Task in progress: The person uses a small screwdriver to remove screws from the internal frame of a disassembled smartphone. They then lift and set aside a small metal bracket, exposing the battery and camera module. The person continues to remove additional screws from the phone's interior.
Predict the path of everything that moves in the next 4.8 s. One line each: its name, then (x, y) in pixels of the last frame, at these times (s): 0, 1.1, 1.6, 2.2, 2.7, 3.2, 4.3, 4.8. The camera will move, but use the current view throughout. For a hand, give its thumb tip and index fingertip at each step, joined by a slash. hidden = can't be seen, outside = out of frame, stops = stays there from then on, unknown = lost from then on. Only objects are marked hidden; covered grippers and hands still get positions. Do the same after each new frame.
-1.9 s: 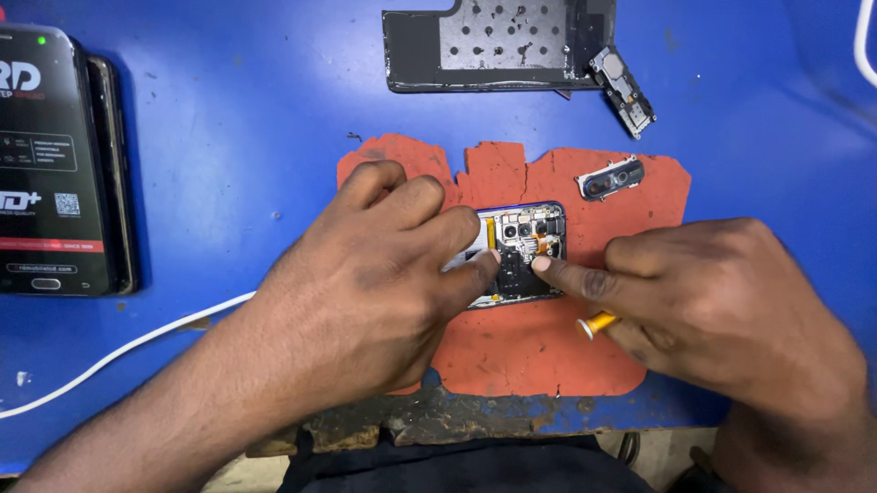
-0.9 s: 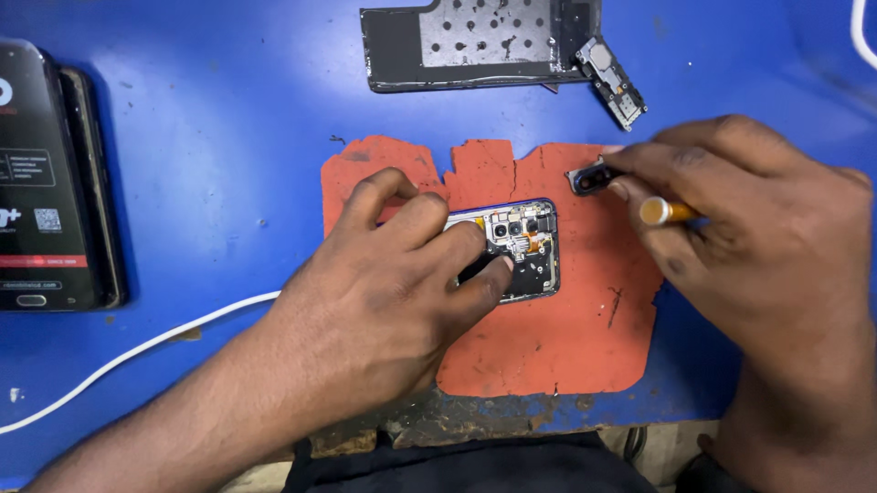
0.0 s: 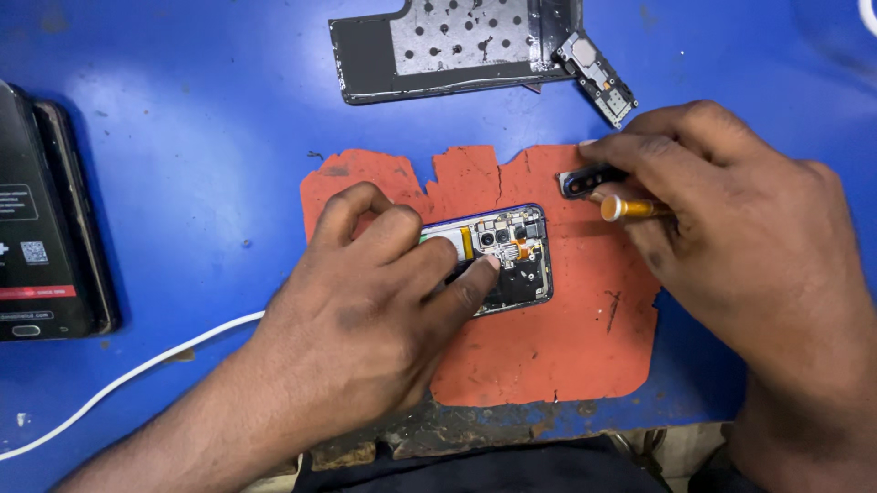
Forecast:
gold precision screwdriver: (630, 208) (655, 260) (667, 342) (627, 362) (604, 294) (592, 304) (740, 230) (751, 169)
oblong camera lens bracket: (586, 179) (521, 270) (507, 272) (496, 275) (511, 239) (509, 241) (522, 233) (525, 237)
left hand: (456, 313)/(480, 269) (481, 308)/(474, 273) (452, 281)/(443, 282) (454, 276)/(449, 286) (429, 259)/(433, 263) (437, 269)/(441, 255) (486, 320)/(506, 245) (484, 329)/(502, 251)
right hand: (606, 192)/(603, 148) (552, 268)/(558, 239) (539, 280)/(560, 261) (514, 289)/(536, 271) (561, 261)/(539, 237) (558, 266)/(529, 241) (652, 162)/(666, 167) (731, 139)/(721, 136)

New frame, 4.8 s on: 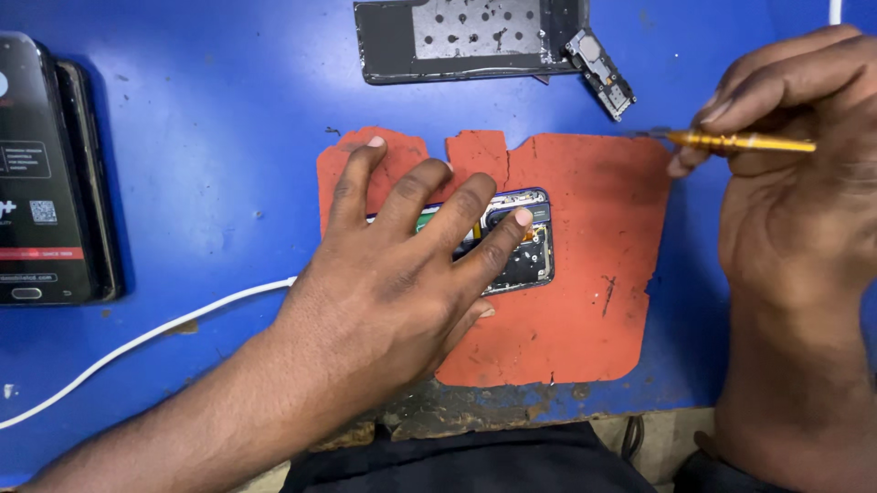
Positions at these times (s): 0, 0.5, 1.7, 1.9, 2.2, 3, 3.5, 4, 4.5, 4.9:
gold precision screwdriver: (733, 141) (769, 99) (655, 23) (653, 25) (644, 28) (629, 12) (615, 153) (600, 167) (605, 181) (674, 168)
oblong camera lens bracket: (526, 215) (521, 219) (521, 231) (523, 232) (523, 232) (505, 237) stops
left hand: (484, 305)/(504, 228) (480, 306)/(508, 230) (489, 327)/(503, 240) (494, 322)/(500, 242) (486, 308)/(500, 236) (467, 252)/(466, 210) (464, 217)/(445, 173) (447, 203)/(431, 196) (450, 202)/(433, 194) (451, 228)/(447, 209)
right hand: (716, 112)/(706, 116) (712, 97)/(764, 82) (624, 34)/(704, 23) (624, 30)/(700, 17) (619, 37)/(692, 24) (641, 23)/(687, 12) (636, 145)/(727, 120) (617, 171)/(703, 153) (616, 171)/(686, 180) (670, 160)/(716, 155)

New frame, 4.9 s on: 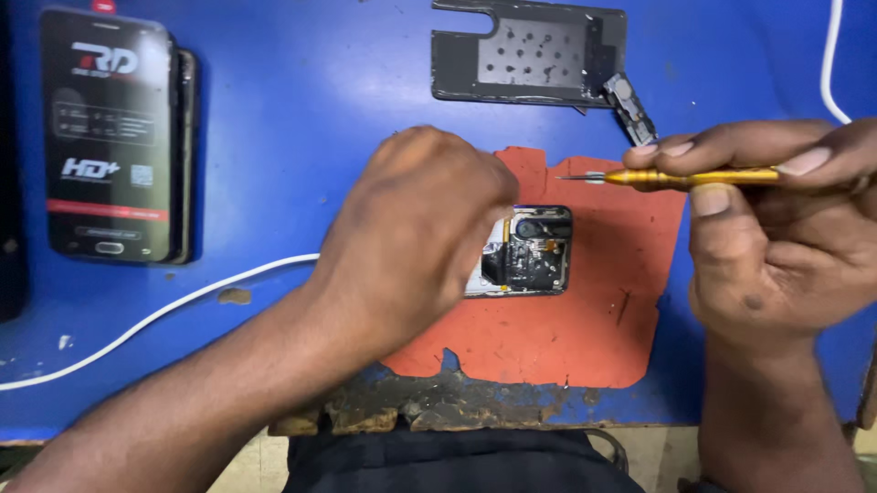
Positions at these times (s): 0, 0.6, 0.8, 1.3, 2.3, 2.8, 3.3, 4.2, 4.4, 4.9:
gold precision screwdriver: (692, 178) (643, 214) (637, 213) (601, 222) (634, 223) (633, 213) (684, 197) (641, 247) (611, 252) (658, 226)
left hand: (498, 217)/(499, 200) (516, 286)/(532, 267) (518, 288)/(532, 270) (516, 286)/(529, 273) (512, 281)/(529, 268) (509, 284)/(530, 269) (515, 288)/(536, 275) (511, 247)/(503, 226) (505, 244)/(500, 224) (517, 277)/(522, 189)
right hand: (688, 173)/(727, 168) (647, 206)/(691, 195) (641, 204)/(697, 189) (602, 243)/(627, 227) (582, 233)/(614, 198) (583, 214)/(631, 174) (624, 195)/(674, 164) (600, 245)/(692, 224) (580, 252)/(653, 250) (630, 226)/(717, 182)

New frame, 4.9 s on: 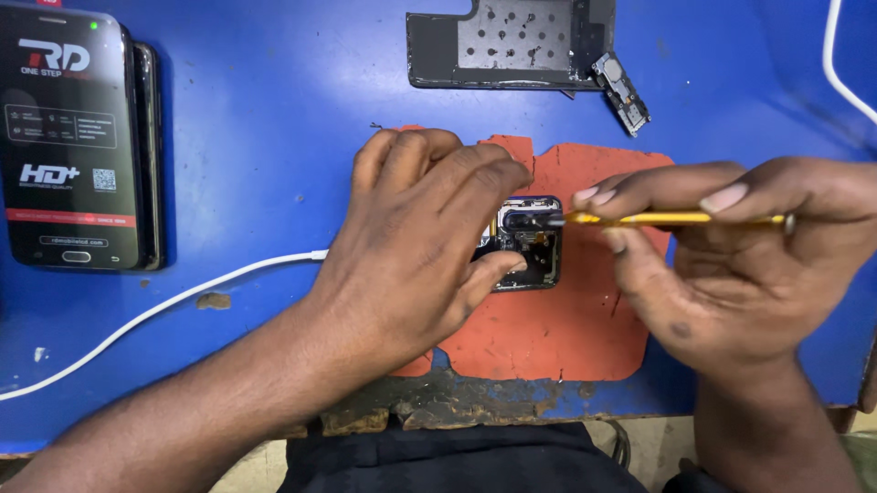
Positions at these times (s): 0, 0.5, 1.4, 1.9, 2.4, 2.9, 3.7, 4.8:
gold precision screwdriver: (658, 219) (643, 211) (614, 214) (597, 211) (623, 195) (639, 64) (633, 143) (625, 170)
left hand: (510, 274)/(513, 182) (497, 276)/(519, 229) (504, 283)/(523, 229) (502, 287)/(522, 225) (499, 284)/(521, 230) (498, 262)/(494, 208) (507, 203)/(491, 140) (489, 189)/(474, 188)
right hand: (628, 219)/(721, 172) (603, 214)/(656, 191) (580, 217)/(613, 197) (580, 210)/(611, 191) (577, 208)/(609, 171) (615, 65)/(668, 64) (650, 135)/(724, 117) (634, 172)/(700, 165)

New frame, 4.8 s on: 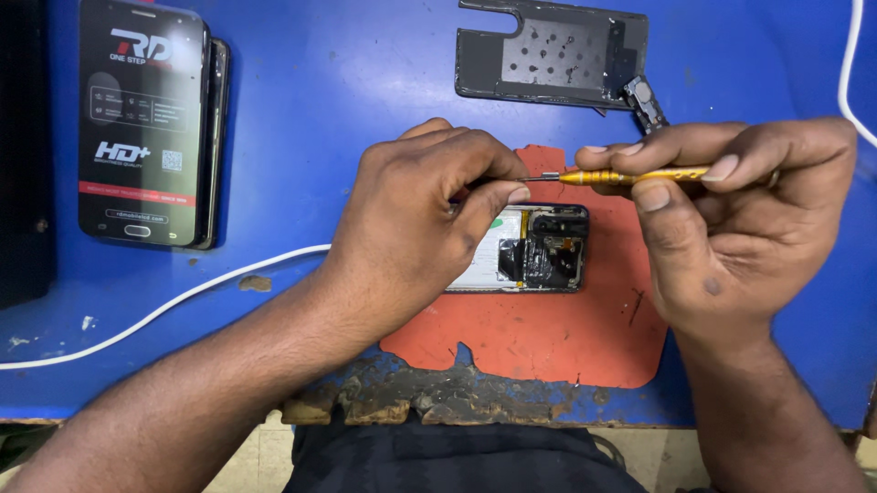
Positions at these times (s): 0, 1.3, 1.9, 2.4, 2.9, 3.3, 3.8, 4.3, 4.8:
gold precision screwdriver: (648, 175) (645, 251) (649, 238) (623, 233) (697, 219) (659, 244) (650, 252) (681, 244) (625, 244)
left hand: (520, 188)/(506, 187) (509, 263)/(524, 247) (509, 259)/(523, 245) (503, 252)/(527, 236) (523, 255)/(512, 237) (534, 266)/(508, 237) (534, 266)/(510, 240) (517, 257)/(509, 234) (507, 244)/(522, 242)
right hand: (656, 177)/(718, 173) (621, 247)/(668, 235) (607, 237)/(664, 220) (606, 234)/(654, 218) (634, 225)/(725, 183) (621, 248)/(714, 217) (612, 256)/(710, 228) (643, 244)/(711, 206) (594, 246)/(645, 235)

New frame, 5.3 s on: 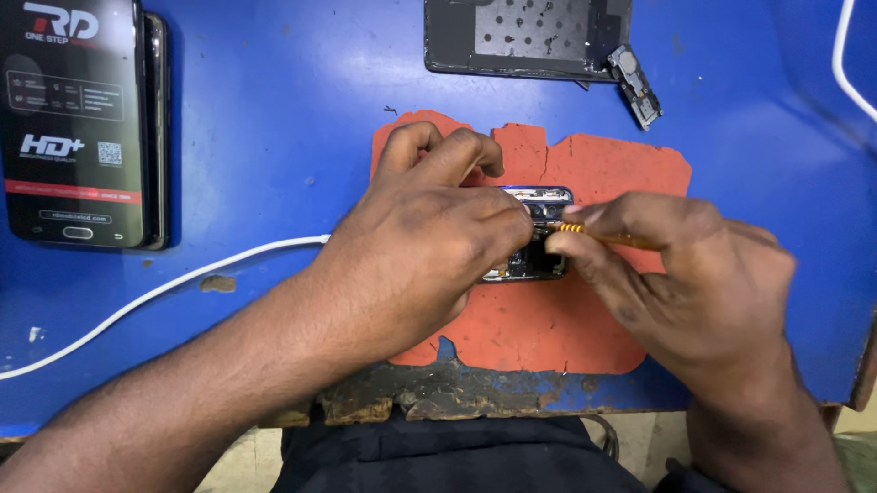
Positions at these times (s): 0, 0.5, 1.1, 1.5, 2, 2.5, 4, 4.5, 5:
gold precision screwdriver: (607, 236) (607, 232) (560, 232) (561, 231) (593, 237) (633, 247) (636, 175) stops
left hand: (494, 234)/(508, 234) (497, 228)/(497, 224) (500, 221)/(498, 215) (490, 222)/(500, 213) (493, 219)/(490, 216) (494, 213)/(493, 216) (491, 244)/(492, 243) (496, 243)/(493, 241) (497, 240)/(497, 238)
right hand: (568, 235)/(624, 211) (574, 231)/(628, 202) (568, 253)/(594, 237) (552, 232)/(599, 220) (566, 244)/(596, 207) (585, 249)/(657, 216) (609, 184)/(650, 142) stops

